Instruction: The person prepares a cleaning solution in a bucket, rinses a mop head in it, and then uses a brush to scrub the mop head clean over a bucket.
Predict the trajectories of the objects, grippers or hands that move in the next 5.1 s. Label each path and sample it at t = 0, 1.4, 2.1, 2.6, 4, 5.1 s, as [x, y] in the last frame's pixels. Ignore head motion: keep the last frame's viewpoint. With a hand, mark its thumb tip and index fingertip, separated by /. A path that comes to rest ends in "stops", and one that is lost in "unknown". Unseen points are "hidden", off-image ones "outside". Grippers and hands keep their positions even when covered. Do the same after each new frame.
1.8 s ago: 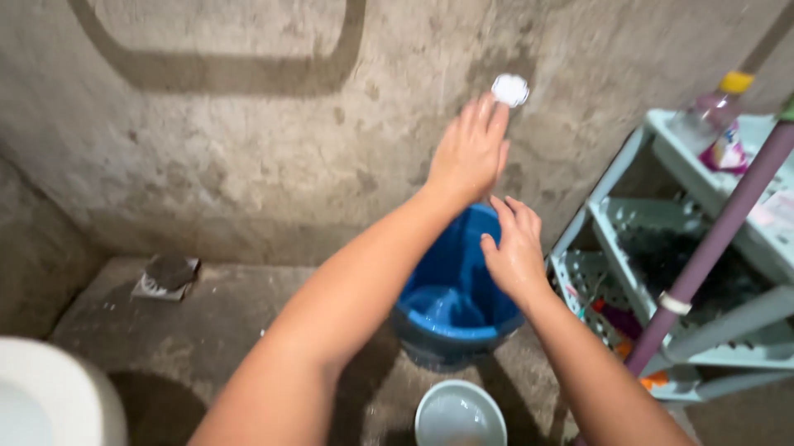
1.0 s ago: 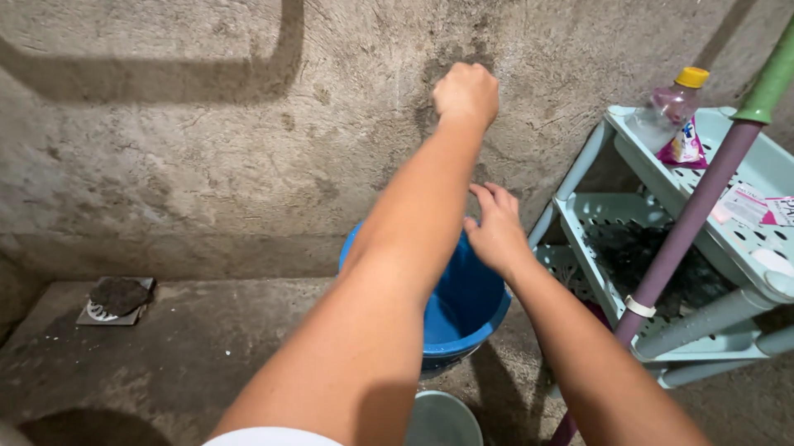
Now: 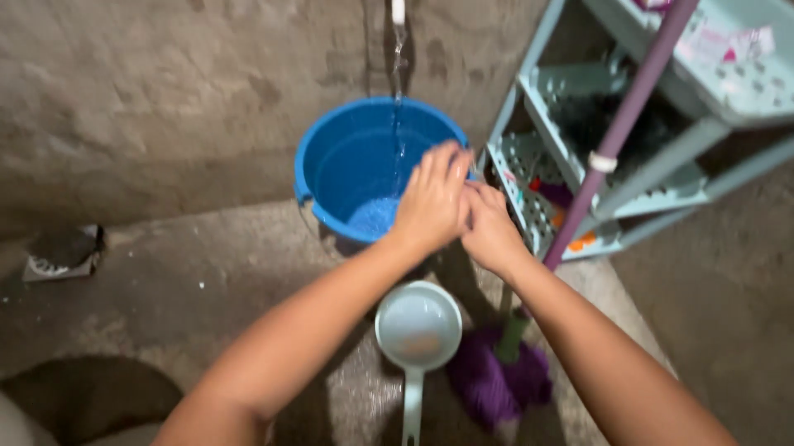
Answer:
pale green water dipper: [418, 332] [418, 332] [421, 334] [416, 334] [419, 349] [412, 332]
peach scrub brush: [421, 344] hidden hidden hidden [428, 342] [402, 321]
left hand: [460, 193]/[462, 154] [430, 333]/[437, 317] [409, 335]/[411, 331] [423, 321]/[422, 317] [419, 352]/[418, 346] [403, 345]/[404, 342]
right hand: [458, 220]/[457, 184] [460, 377]/[446, 334] [463, 374]/[443, 338] [449, 366]/[440, 333] [452, 379]/[453, 329] [468, 368]/[469, 340]

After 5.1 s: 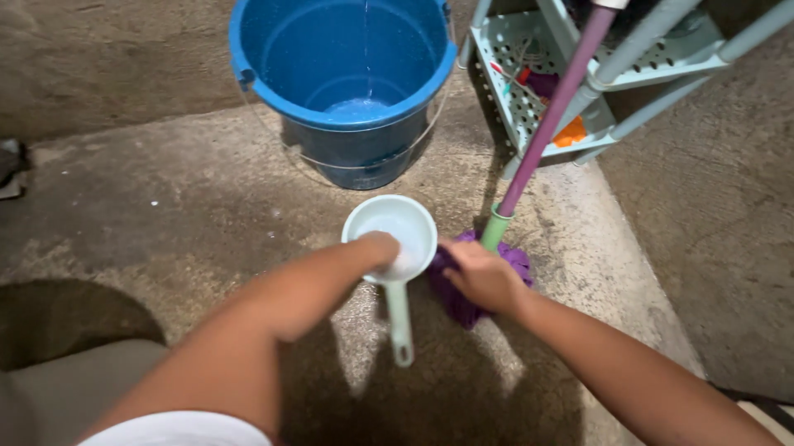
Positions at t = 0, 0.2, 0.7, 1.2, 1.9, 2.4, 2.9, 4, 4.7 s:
pale green water dipper: [391, 244] [375, 245] [373, 245] [373, 245] [386, 268] [450, 264] [417, 258] [395, 231] [397, 247]
purple mop with green sleeve: [505, 211] [505, 211] [506, 207] [514, 195] [501, 222] [504, 220] [501, 219] [506, 221] [564, 183]
peach scrub brush: [381, 236] [377, 233] [395, 256] [401, 245] [410, 258] hidden hidden [403, 252] [426, 220]
left hand: [383, 261]/[385, 258] [384, 245]/[385, 244] [379, 256]/[380, 253] [409, 279]/[385, 252] [374, 268]/[380, 266] [467, 306]/[467, 302] [464, 305]/[462, 297] [377, 261]/[389, 249] [432, 237]/[407, 211]
right hand: [449, 272]/[450, 243] [488, 250]/[503, 241] [480, 249]/[485, 228] [509, 231]/[505, 219] [505, 274]/[500, 270] [504, 252]/[484, 263] [479, 279]/[474, 282] [478, 271]/[486, 250] [529, 256]/[525, 215]

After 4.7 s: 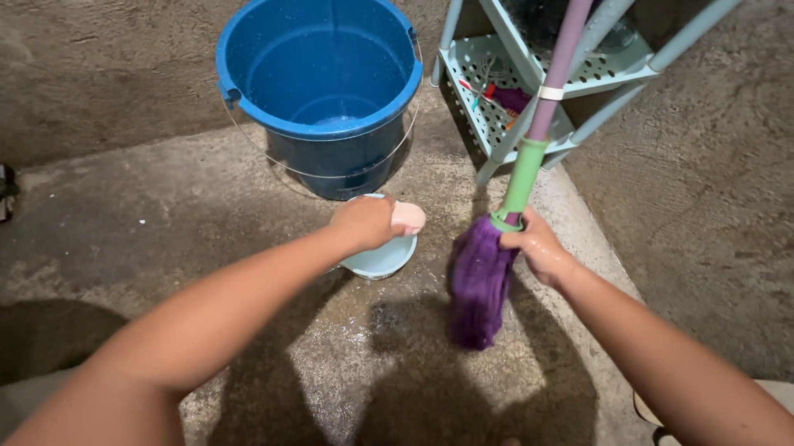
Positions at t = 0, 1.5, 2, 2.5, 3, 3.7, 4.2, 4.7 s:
purple mop with green sleeve: [525, 176] [599, 211] [605, 220] stops
peach scrub brush: [404, 218] [473, 213] [496, 245] [505, 229] [459, 250] [496, 231] [442, 259] [438, 274]
left hand: [410, 233]/[386, 212] [471, 214]/[455, 200] [503, 249]/[485, 220] [512, 247]/[488, 214] [476, 256]/[461, 229] [502, 247]/[487, 224] [460, 258]/[441, 238] [449, 277]/[433, 254]
right hand: [500, 246]/[495, 209] [536, 253]/[541, 214] [538, 253]/[544, 236] [539, 248]/[549, 238] [540, 249]/[551, 238] [539, 247]/[549, 236] [535, 242]/[547, 231] [535, 231]/[546, 226]

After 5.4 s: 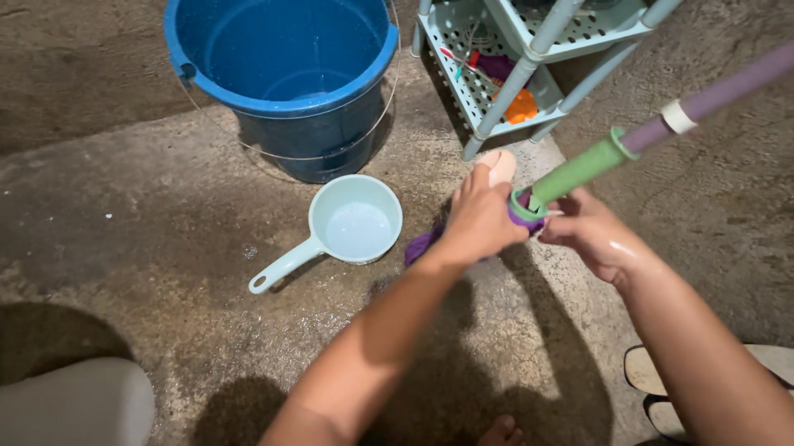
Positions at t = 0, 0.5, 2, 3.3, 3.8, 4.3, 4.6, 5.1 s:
purple mop with green sleeve: [581, 168] [580, 173] [619, 189] [595, 165] [591, 169] [599, 175] [604, 174] [610, 177]
peach scrub brush: [496, 170] [503, 156] [468, 204] [371, 236] [436, 184] [438, 232] [499, 198] [453, 221]
left hand: [530, 231]/[512, 192] [520, 190]/[525, 166] [486, 215]/[469, 192] [372, 230]/[367, 231] [442, 193]/[430, 178] [438, 236]/[429, 218] [494, 215]/[476, 181] [466, 230]/[449, 203]
right hand: [538, 226]/[537, 190] [509, 226]/[526, 180] [551, 236]/[557, 191] [517, 209]/[534, 179] [514, 206]/[532, 179] [529, 198]/[538, 189] [531, 195]/[537, 188] [536, 198]/[542, 192]

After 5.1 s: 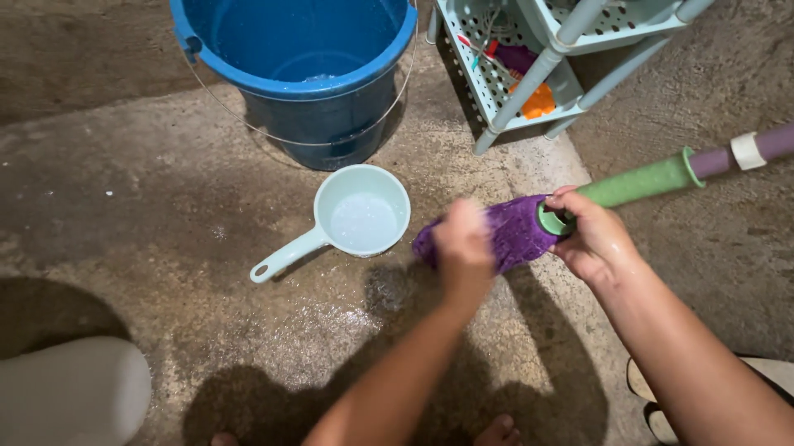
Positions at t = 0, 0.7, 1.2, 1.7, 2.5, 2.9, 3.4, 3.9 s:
purple mop with green sleeve: [635, 183] [625, 188] [626, 193] [647, 193] [653, 203] [656, 201] [655, 204] [661, 198]
peach scrub brush: [465, 221] [482, 194] [528, 175] [562, 157] [537, 191] [455, 215] [437, 230] [487, 221]
left hand: [479, 230]/[462, 201] [512, 252]/[498, 206] [536, 231]/[542, 204] [558, 193]/[563, 147] [537, 225]/[538, 185] [465, 227]/[462, 223] [450, 235]/[446, 221] [486, 235]/[484, 206]
right hand: [554, 201]/[561, 194] [550, 204]/[556, 194] [541, 243]/[557, 185] [550, 216]/[565, 187] [552, 235]/[564, 195] [554, 239]/[564, 197] [551, 236]/[567, 196] [566, 206]/[584, 194]

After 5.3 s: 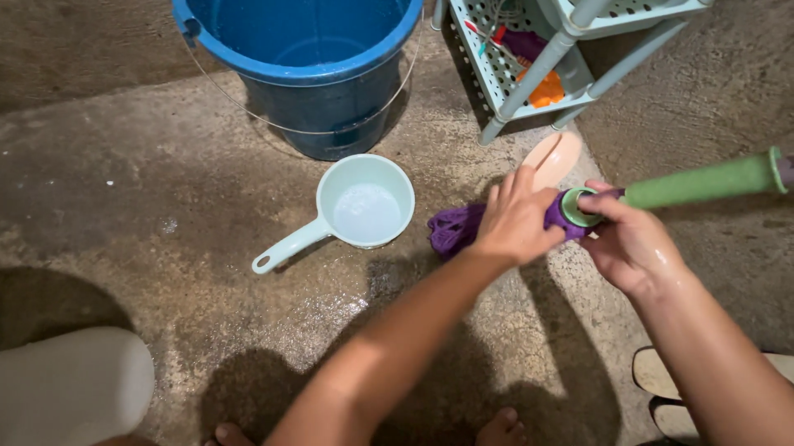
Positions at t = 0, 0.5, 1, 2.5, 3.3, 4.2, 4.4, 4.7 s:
purple mop with green sleeve: [689, 185] [700, 198] [685, 206] [672, 200] [667, 190] [661, 188] [667, 194] [683, 192]
peach scrub brush: [551, 160] [585, 140] [522, 197] [468, 208] [440, 205] [543, 186] [534, 206] [449, 220]
left hand: [559, 230]/[554, 195] [598, 204]/[595, 175] [522, 219]/[525, 192] [476, 213]/[475, 199] [451, 219]/[444, 191] [533, 200]/[527, 180] [540, 219]/[544, 198] [464, 232]/[457, 211]
right hand: [585, 202]/[587, 182] [573, 211]/[606, 177] [579, 225]/[606, 189] [570, 220]/[595, 188] [572, 197]/[595, 183] [575, 191]/[590, 182] [577, 189]/[592, 183] [597, 188]/[613, 182]

